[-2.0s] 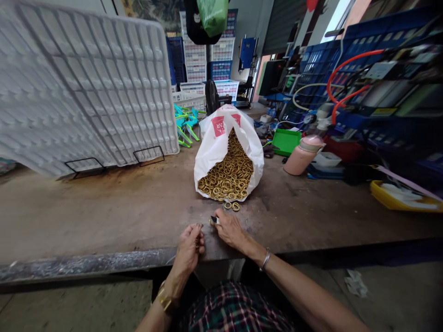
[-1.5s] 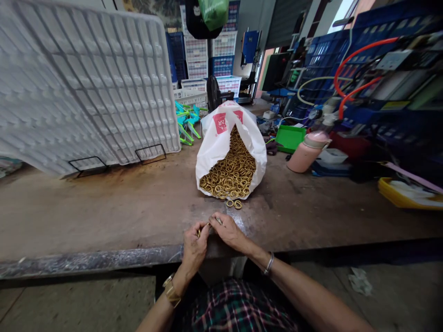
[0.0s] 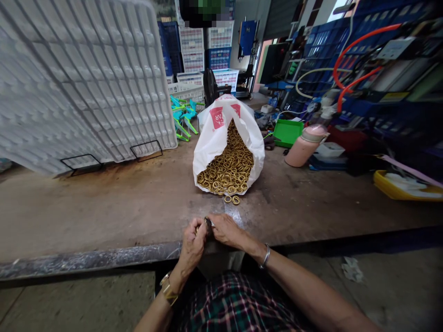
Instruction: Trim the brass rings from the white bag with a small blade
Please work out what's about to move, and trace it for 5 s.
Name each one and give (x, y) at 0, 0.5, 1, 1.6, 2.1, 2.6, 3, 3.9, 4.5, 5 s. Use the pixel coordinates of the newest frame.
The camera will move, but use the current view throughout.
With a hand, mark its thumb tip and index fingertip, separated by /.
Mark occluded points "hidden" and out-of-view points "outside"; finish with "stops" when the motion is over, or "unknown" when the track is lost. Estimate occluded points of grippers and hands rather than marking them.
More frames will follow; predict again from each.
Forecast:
small blade with white-wrapped handle: (210, 223) (225, 202) (221, 214) (219, 210) (222, 212) (226, 215) (224, 219) (222, 227) (214, 236) (220, 222)
handful of brass rings: hidden (202, 240) (198, 237) hidden hidden hidden hidden hidden hidden (208, 262)
brass ring: (227, 198) (229, 194) (223, 204) (216, 216) (215, 219) (214, 223) (213, 227) (211, 231) (212, 236) (216, 246)
left hand: (207, 222)/(206, 230) (207, 221)/(208, 228) (202, 224)/(200, 225) (208, 219)/(204, 216) unknown
right hand: (214, 225)/(208, 225) (229, 207)/(227, 199) (225, 216)/(220, 209) (222, 214)/(220, 210) unknown

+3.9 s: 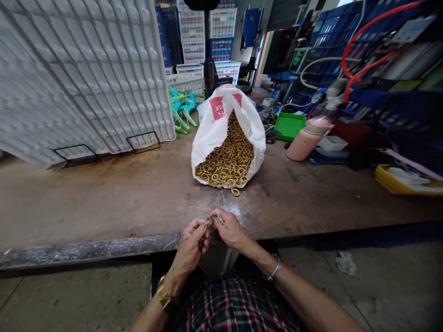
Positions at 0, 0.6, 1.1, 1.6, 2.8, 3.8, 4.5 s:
small blade with white-wrapped handle: (219, 219) (211, 229) (218, 215) (236, 191) (213, 212) stops
handful of brass rings: hidden hidden (204, 253) (197, 242) hidden hidden hidden
brass ring: (208, 222) (209, 227) (214, 237) hidden hidden hidden hidden
brass ring: (235, 192) (235, 192) (235, 192) (233, 189) (203, 216) stops
left hand: (206, 224)/(205, 230) (206, 225)/(205, 233) (209, 233)/(208, 242) (202, 227)/(204, 222) unknown
right hand: (214, 220)/(209, 223) (217, 232)/(210, 230) (224, 221)/(219, 218) (237, 193)/(238, 188) (205, 212)/(204, 213) (204, 209)/(206, 217) (203, 211)/(204, 217)

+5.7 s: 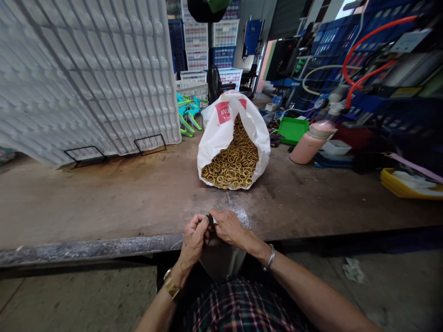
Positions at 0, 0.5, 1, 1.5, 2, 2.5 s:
small blade with white-wrapped handle: (212, 220) (217, 211) (219, 213) (219, 214) (218, 213) (219, 210)
left hand: (207, 218)/(207, 226) (206, 218)/(206, 223) (203, 214)/(201, 218) (209, 218)/(207, 221) stops
right hand: (216, 223)/(210, 220) (209, 214)/(212, 223) (210, 212)/(208, 217) stops

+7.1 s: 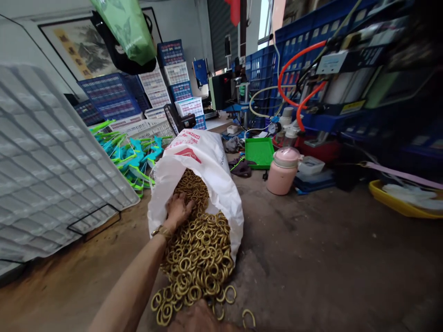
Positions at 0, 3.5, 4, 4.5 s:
heap of brass rings: (195, 247) (194, 270) stops

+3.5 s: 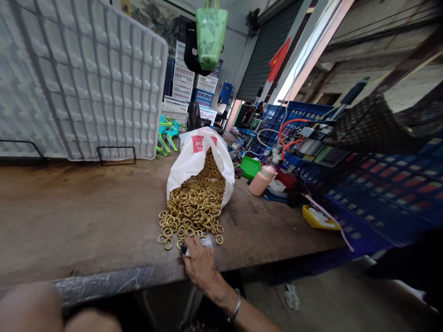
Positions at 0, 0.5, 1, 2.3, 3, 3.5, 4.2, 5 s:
small blade with white-wrapped handle: (185, 250) (190, 243) (197, 240) (180, 264) (178, 265) (177, 266) (176, 268) (172, 242)
brass ring: hidden (182, 245) (183, 255) (177, 257) (176, 258) (175, 260) (173, 261) hidden
right hand: (186, 255)/(184, 243) (187, 246)/(186, 241) (186, 251)/(186, 245) (183, 267)/(178, 268) (183, 269)/(176, 264) (182, 269)/(176, 264) (179, 272)/(174, 269) (177, 244)/(176, 239)

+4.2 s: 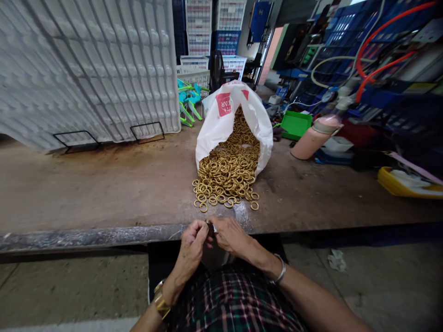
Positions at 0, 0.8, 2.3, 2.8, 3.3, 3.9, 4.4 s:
small blade with white-wrapped handle: (213, 228) (206, 207) (214, 216) (208, 225) (208, 224) (204, 203) (209, 202)
brass ring: hidden hidden (204, 223) (203, 221) (204, 220) (191, 234) (188, 236)
left hand: (209, 224)/(210, 233) (196, 223)/(195, 224) (204, 220)/(204, 228) (202, 221)/(203, 228) (202, 222)/(203, 229) (193, 221)/(195, 228) (192, 218)/(193, 224)
right hand: (215, 231)/(210, 228) (211, 209)/(209, 204) (205, 216)/(204, 223) (212, 228)/(207, 227) (213, 229)/(207, 225) (210, 207)/(205, 200) (211, 203)/(207, 202)

